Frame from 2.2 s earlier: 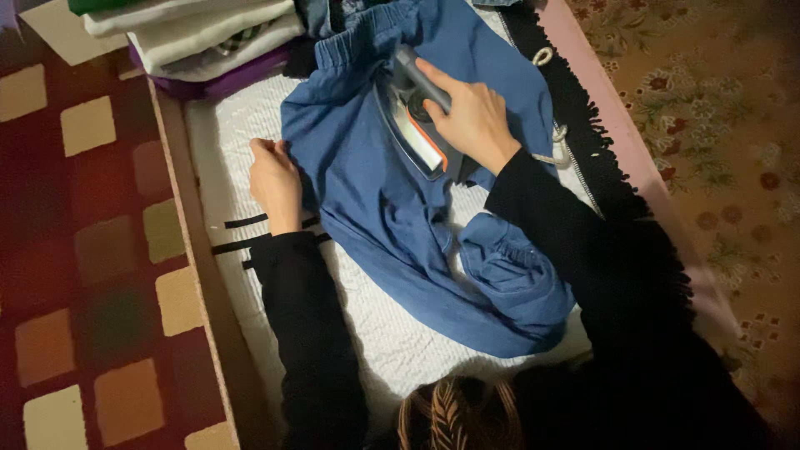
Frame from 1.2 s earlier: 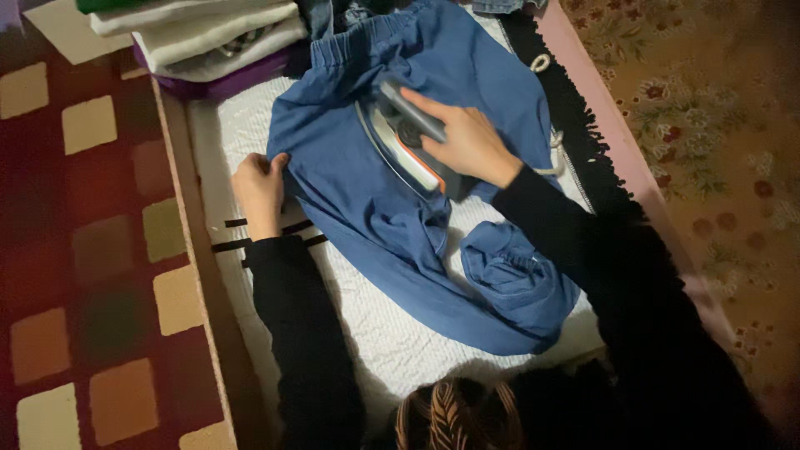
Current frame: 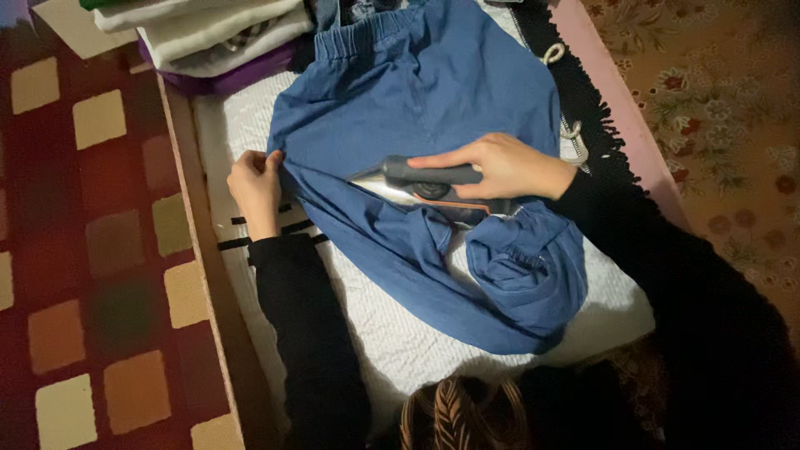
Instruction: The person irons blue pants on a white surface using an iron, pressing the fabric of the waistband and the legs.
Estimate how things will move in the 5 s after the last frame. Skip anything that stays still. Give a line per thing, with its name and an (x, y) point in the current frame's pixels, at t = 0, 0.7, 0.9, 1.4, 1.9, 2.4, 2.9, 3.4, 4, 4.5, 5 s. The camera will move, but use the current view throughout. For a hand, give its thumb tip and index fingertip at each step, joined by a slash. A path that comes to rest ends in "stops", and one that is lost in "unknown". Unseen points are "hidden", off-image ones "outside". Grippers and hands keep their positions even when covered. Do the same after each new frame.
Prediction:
gray and orange iron: (431, 188) (371, 173) (417, 204) (351, 169) (389, 208) (354, 162) (385, 193) (352, 172) (369, 180) (393, 191) (354, 166)
blue pants: (406, 206) (418, 194) (410, 174) (419, 185) (413, 169) (421, 189) (411, 154) (417, 192) (415, 201) (409, 183) (418, 192)
right hand: (455, 190)/(412, 167) (393, 176)/(352, 146) (446, 211)/(399, 187) (376, 164)/(331, 131) (424, 215)/(368, 191) (376, 157)/(332, 120) (412, 201)/(368, 173) (368, 169)/(328, 133) (393, 179)/(351, 147) (420, 195)/(375, 162) (373, 166)/(335, 134)

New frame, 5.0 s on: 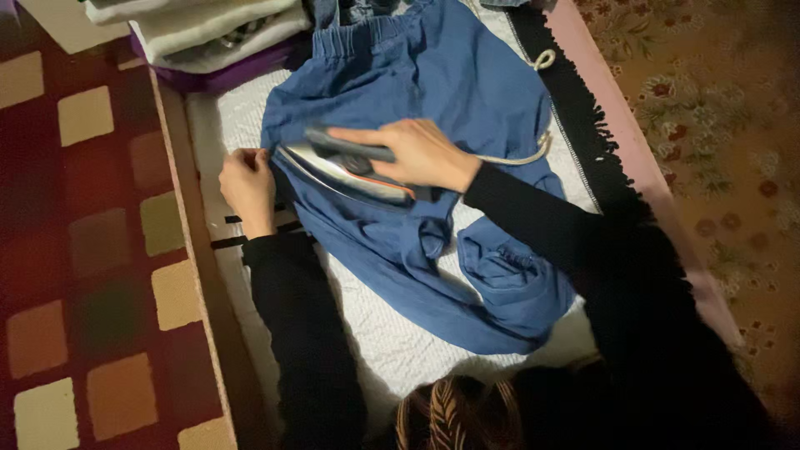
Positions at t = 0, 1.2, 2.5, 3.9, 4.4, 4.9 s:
gray and orange iron: (354, 166) (482, 153) (472, 106) (472, 117) (469, 109) (482, 135)
blue pants: (415, 194) (406, 180) (411, 173) stops
left hand: (263, 151)/(258, 157) (258, 150)/(253, 157) (279, 143)/(262, 152) stops
right hand: (373, 167)/(335, 133) (486, 147)/(494, 92) (469, 92)/(474, 43) (476, 105)/(477, 50) (472, 96)/(474, 42) (486, 130)/(486, 76)

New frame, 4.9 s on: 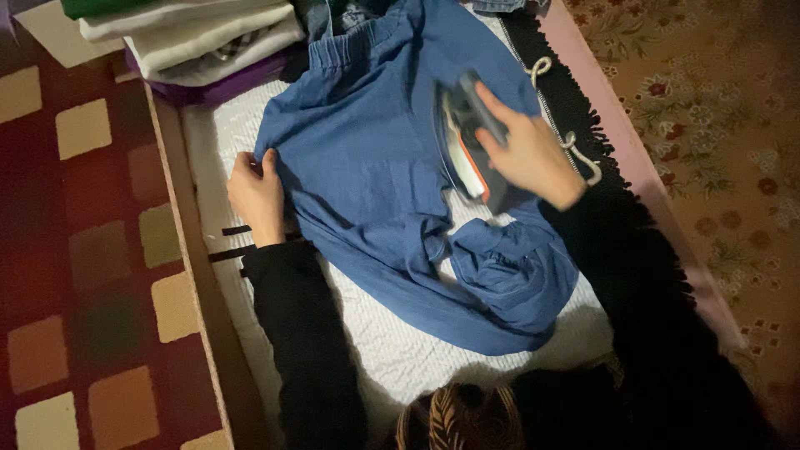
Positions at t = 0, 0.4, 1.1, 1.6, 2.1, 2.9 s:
gray and orange iron: (475, 141) (470, 141) (479, 170) (442, 75) (467, 127) (623, 91)
left hand: (271, 152)/(257, 165) (272, 150)/(256, 164) (329, 138)/(292, 138) (337, 148)/(312, 151) (349, 143)/(327, 145) (272, 136)/(251, 86)
right hand: (479, 137)/(478, 83) (477, 135)/(475, 84) (496, 177)/(485, 114) (444, 66)/(445, 4) (478, 129)/(475, 63) (651, 109)/(702, 14)

